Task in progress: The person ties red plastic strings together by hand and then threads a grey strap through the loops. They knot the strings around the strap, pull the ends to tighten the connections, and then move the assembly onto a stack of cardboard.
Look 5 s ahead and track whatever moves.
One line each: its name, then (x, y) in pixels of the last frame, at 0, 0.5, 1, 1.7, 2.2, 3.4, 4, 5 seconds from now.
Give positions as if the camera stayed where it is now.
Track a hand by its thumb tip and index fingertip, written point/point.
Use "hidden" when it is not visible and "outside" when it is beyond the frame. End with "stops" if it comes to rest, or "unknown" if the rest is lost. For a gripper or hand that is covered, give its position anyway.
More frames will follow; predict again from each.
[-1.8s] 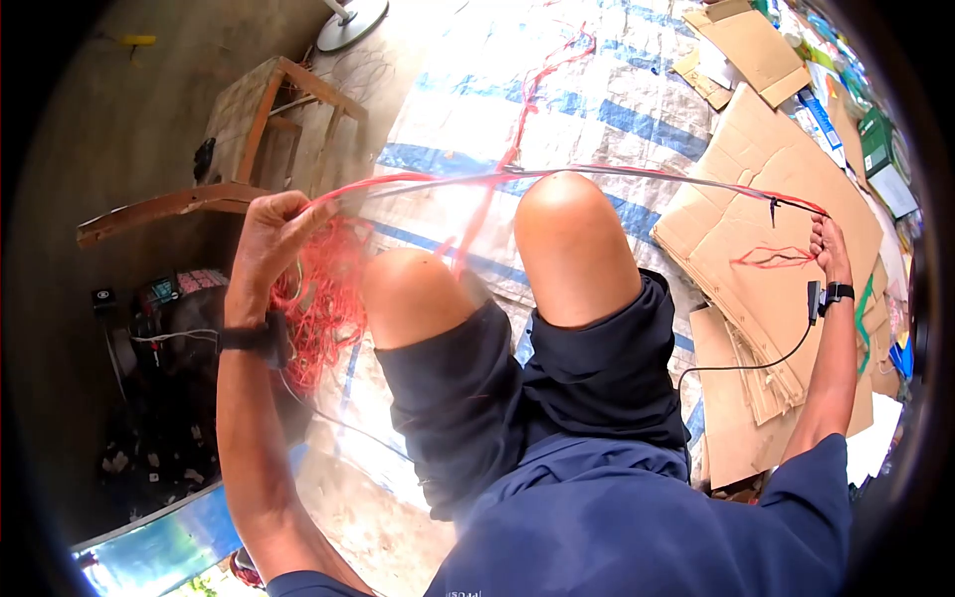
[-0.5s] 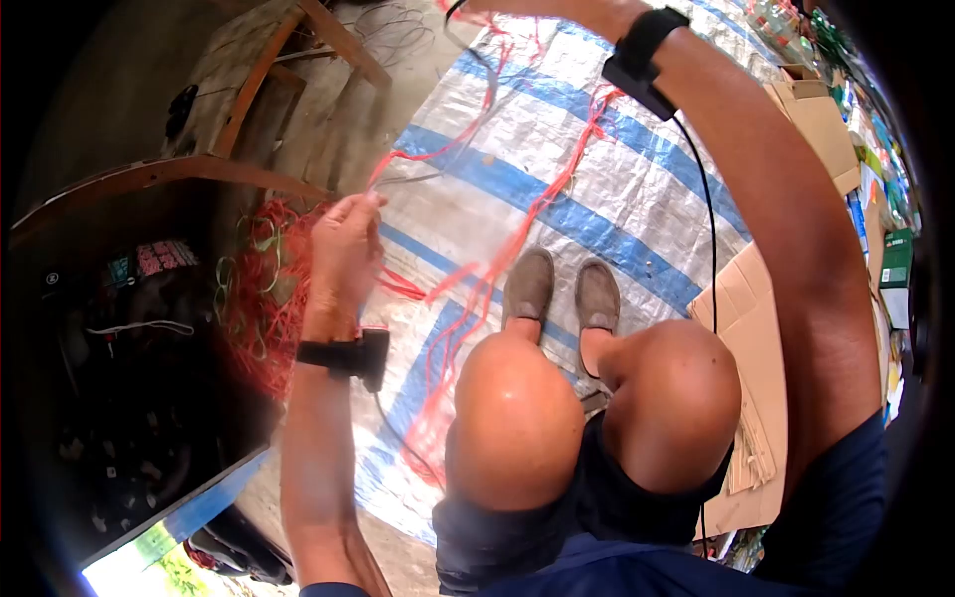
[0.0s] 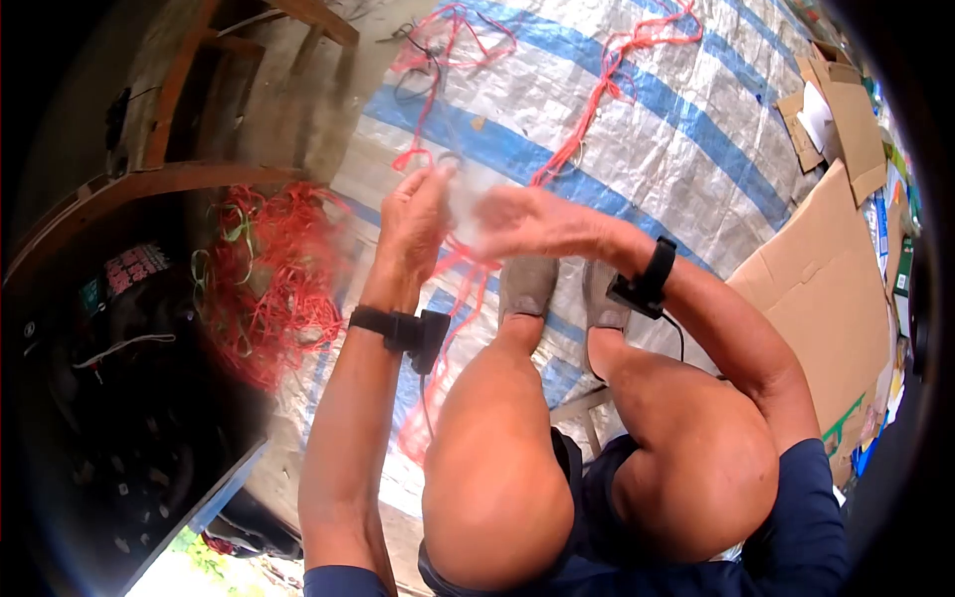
long red plastic string: (418, 134) (516, 178) (557, 165) (551, 129) (575, 104) (489, 220) (561, 220) (588, 208)
grey strap: (440, 116) (474, 126) (483, 124) (483, 119) (479, 101) stops
left hand: (446, 163)/(454, 168) (501, 166)/(507, 163) (503, 166)/(512, 169) (442, 186)/(453, 188) (372, 217)/(376, 219) (472, 166)/(482, 171) (429, 166)/(438, 166) (436, 175)/(445, 175)
right hand: (481, 237)/(485, 223) (548, 194)/(534, 212) (596, 164)/(580, 176) (605, 142)/(588, 159) (620, 128)/(601, 142) (538, 263)/(548, 282) (665, 260)/(676, 279) (726, 241)/(724, 253)

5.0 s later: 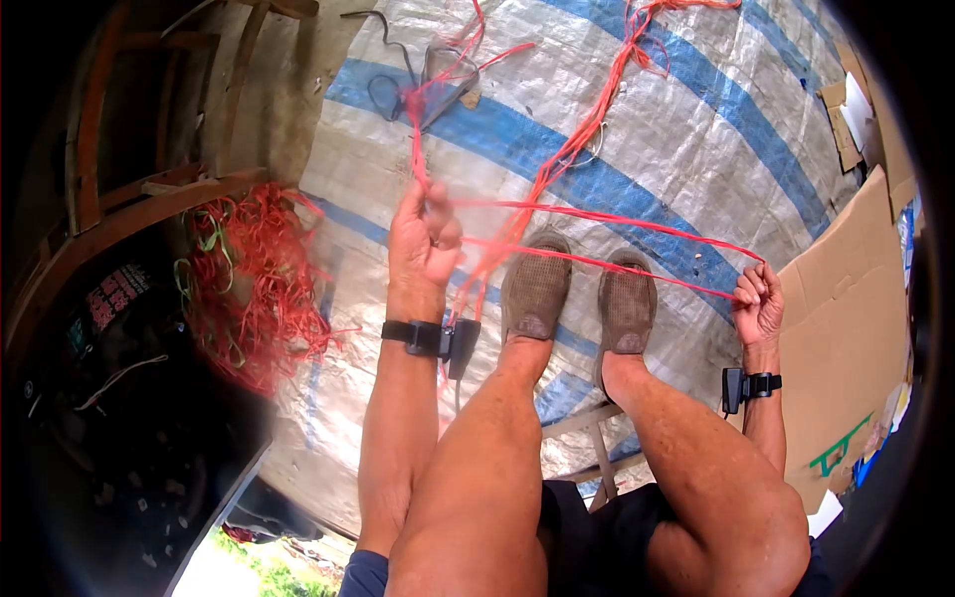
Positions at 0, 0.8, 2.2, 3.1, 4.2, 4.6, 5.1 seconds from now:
long red plastic string: (612, 219) (621, 222) (643, 192) (659, 236) (685, 173) (735, 197) (752, 179)
grey strap: (455, 87) (455, 87) (455, 87) (461, 117) (478, 106) (483, 95) (497, 72)
left hand: (416, 177)/(426, 177) (421, 179)/(432, 178) (451, 178)/(466, 179) (435, 169)/(445, 167) (342, 124)/(367, 117) (342, 107)/(371, 103) (496, 95)/(524, 102)
right hand: (768, 260)/(765, 274) (796, 274)/(793, 280) (565, 277)/(567, 279) (758, 273)/(752, 290) (832, 71)/(807, 56) (816, 196)/(822, 192) (542, 199)/(527, 183)

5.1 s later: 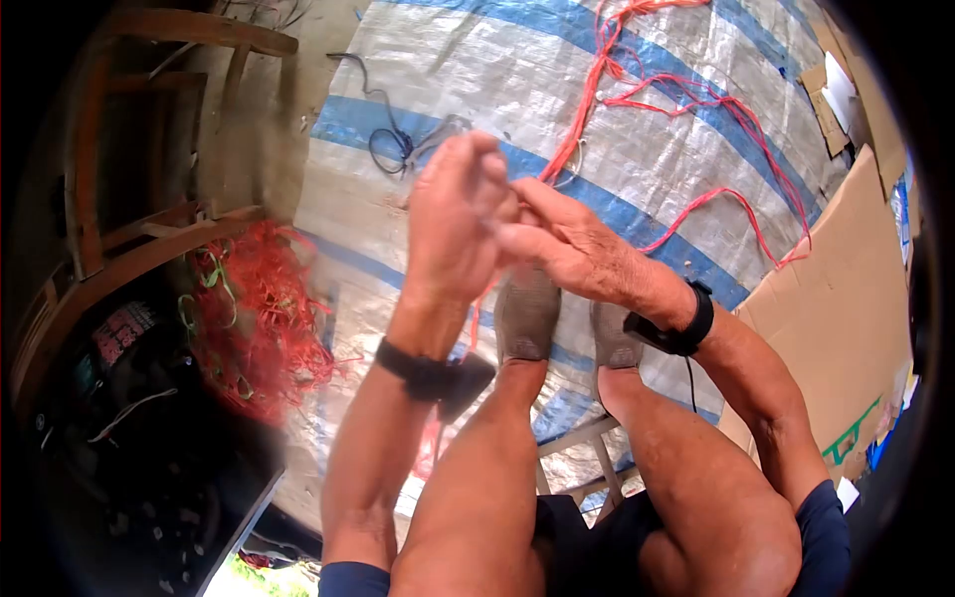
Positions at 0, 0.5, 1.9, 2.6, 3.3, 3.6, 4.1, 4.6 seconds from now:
grey strap: (440, 131) (458, 138) (468, 151) (446, 144) (453, 148) stops
left hand: (461, 134)/(489, 139) (488, 193)/(495, 199) (564, 192)/(567, 191) (530, 140)/(526, 143) (552, 154)/(560, 162) stops
right hand: (513, 233)/(499, 218) (552, 265)/(559, 276) (565, 205)/(553, 210) (588, 157)/(591, 166) (575, 159)/(571, 168) (582, 151)/(573, 158) (574, 153)/(572, 162) (591, 148)/(593, 157)

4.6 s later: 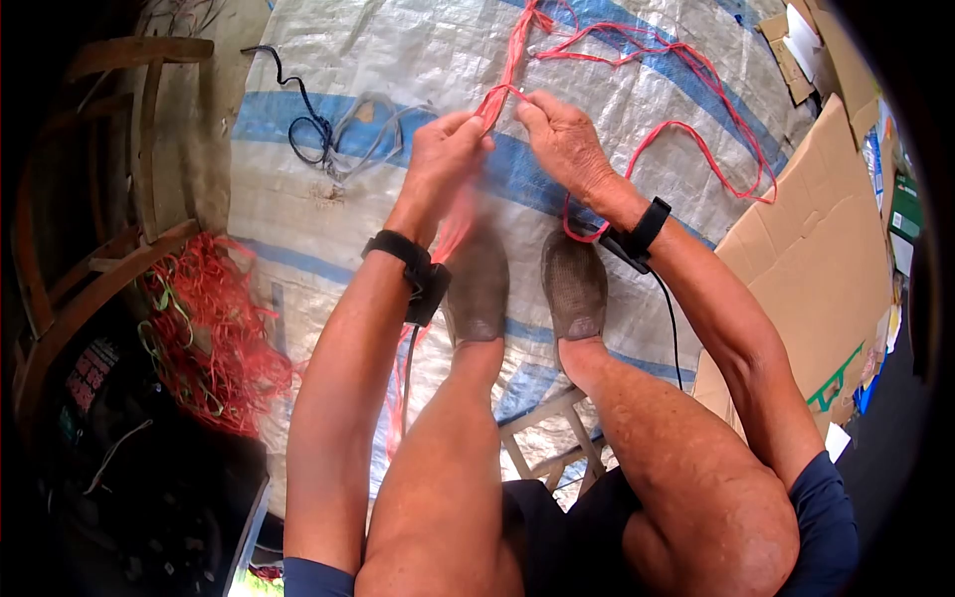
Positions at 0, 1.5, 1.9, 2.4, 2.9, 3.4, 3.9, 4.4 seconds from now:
grey strap: (370, 131) (369, 136) (371, 130) (372, 136) (371, 139) (368, 140) (369, 137) (500, 192)
left hand: (483, 116)/(491, 124) (469, 124)/(490, 128) (468, 133)/(478, 141) (473, 113)/(493, 130) (491, 116)/(506, 127) (482, 119)/(494, 132) (473, 110)/(487, 121) (463, 102)/(470, 113)
right hand: (521, 106)/(525, 115) (501, 133)/(487, 136) (501, 130)/(481, 126) (502, 127)/(484, 124) (510, 130)/(489, 125) (520, 133)/(503, 126) (503, 168)/(483, 143) (519, 231)/(526, 237)

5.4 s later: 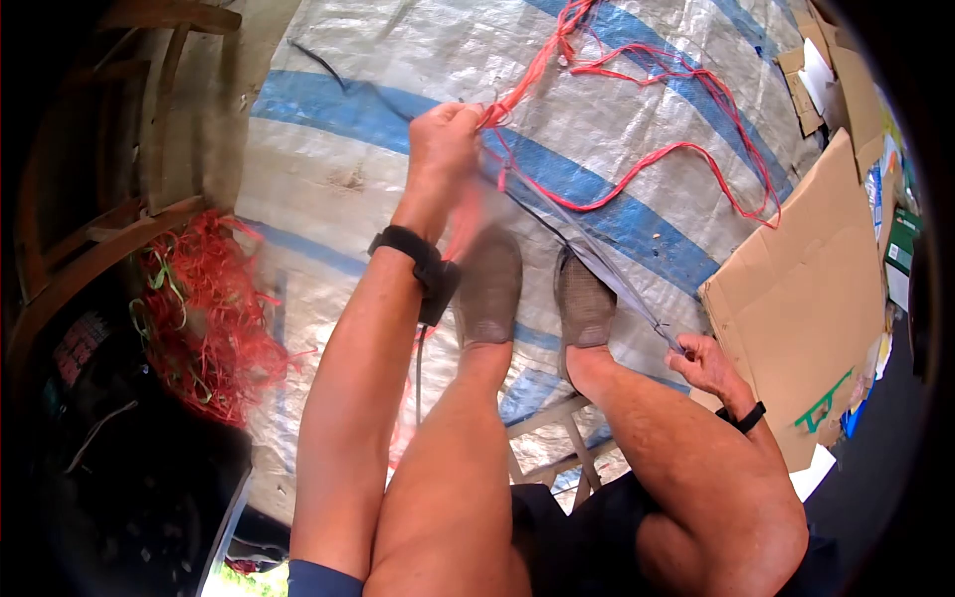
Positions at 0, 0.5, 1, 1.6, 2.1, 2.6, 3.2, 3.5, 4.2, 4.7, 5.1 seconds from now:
long red plastic string: (691, 146) (695, 145) (705, 148) (702, 146) (659, 146) (679, 137) (634, 126) stops
bundle of red plastic strings: (489, 116) (482, 115) (480, 115) (479, 118) (499, 115) (526, 116) (547, 143) (543, 144) (567, 156) (572, 152) (572, 148)
grey strap: (615, 276) (628, 279) (647, 285) (660, 244) stops
black cord: (395, 107) (642, 292) (710, 388) (749, 340) stops
left hand: (480, 103)/(485, 111) (469, 102)/(477, 111) (467, 100)/(476, 112) (466, 103)/(474, 113) (483, 103)/(495, 112) (505, 104)/(518, 110) (521, 130)/(524, 139) (517, 126)/(525, 139) (534, 134)/(538, 140) (543, 135)/(548, 139) (543, 140)/(543, 138)
right hand: (671, 355)/(680, 361) (728, 431)/(732, 430) (768, 440)/(763, 436) (725, 148)/(724, 116) (634, 88)/(640, 90) (507, 116)/(501, 97) (573, 143)/(558, 158) (565, 147)/(564, 151) (553, 157)/(541, 158) (568, 149)/(552, 151) (569, 145)/(554, 147)

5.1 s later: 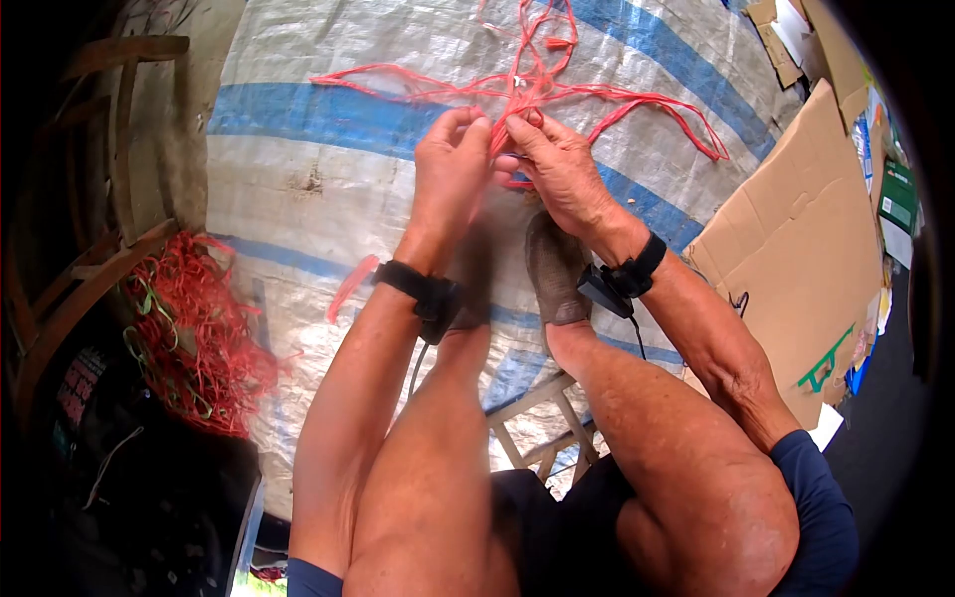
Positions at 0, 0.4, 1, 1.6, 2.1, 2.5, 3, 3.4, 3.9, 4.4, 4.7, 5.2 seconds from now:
long red plastic string: (582, 90) (579, 88) (469, 77) (432, 73) (447, 67) (348, 67) (348, 58) (312, 50) (313, 68) stops
bundle of red plastic strings: (519, 119) (529, 116) (579, 115) (596, 125) (619, 120) (578, 101) (561, 94) (491, 96) (480, 104) (484, 113) (482, 115) (472, 117)
grey strap: (615, 213) (615, 213) (615, 213) (615, 213) (615, 213) (615, 213) (615, 213) (615, 213) (615, 213) (615, 213) (615, 213) (536, 164)
left hand: (487, 116)/(490, 113) (480, 116)/(477, 117) (373, 86)/(375, 85) (338, 72)/(326, 31) (387, 77)/(387, 81) (199, 122)/(196, 104) (448, 129)/(445, 121) (363, 87)/(355, 87) (464, 101)/(471, 83) (469, 101)/(470, 102) (479, 95)/(478, 115) (502, 129)/(475, 127)
right hand: (515, 117)/(501, 122) (522, 110)/(511, 112) (574, 112)/(567, 120) (592, 121)/(582, 129) (615, 118)/(604, 124) (568, 96)/(564, 105) (550, 90)/(547, 100) (491, 92)/(487, 102) (485, 92)/(474, 103) (496, 116)/(478, 104) (528, 132)/(513, 120) (546, 179)/(549, 175)

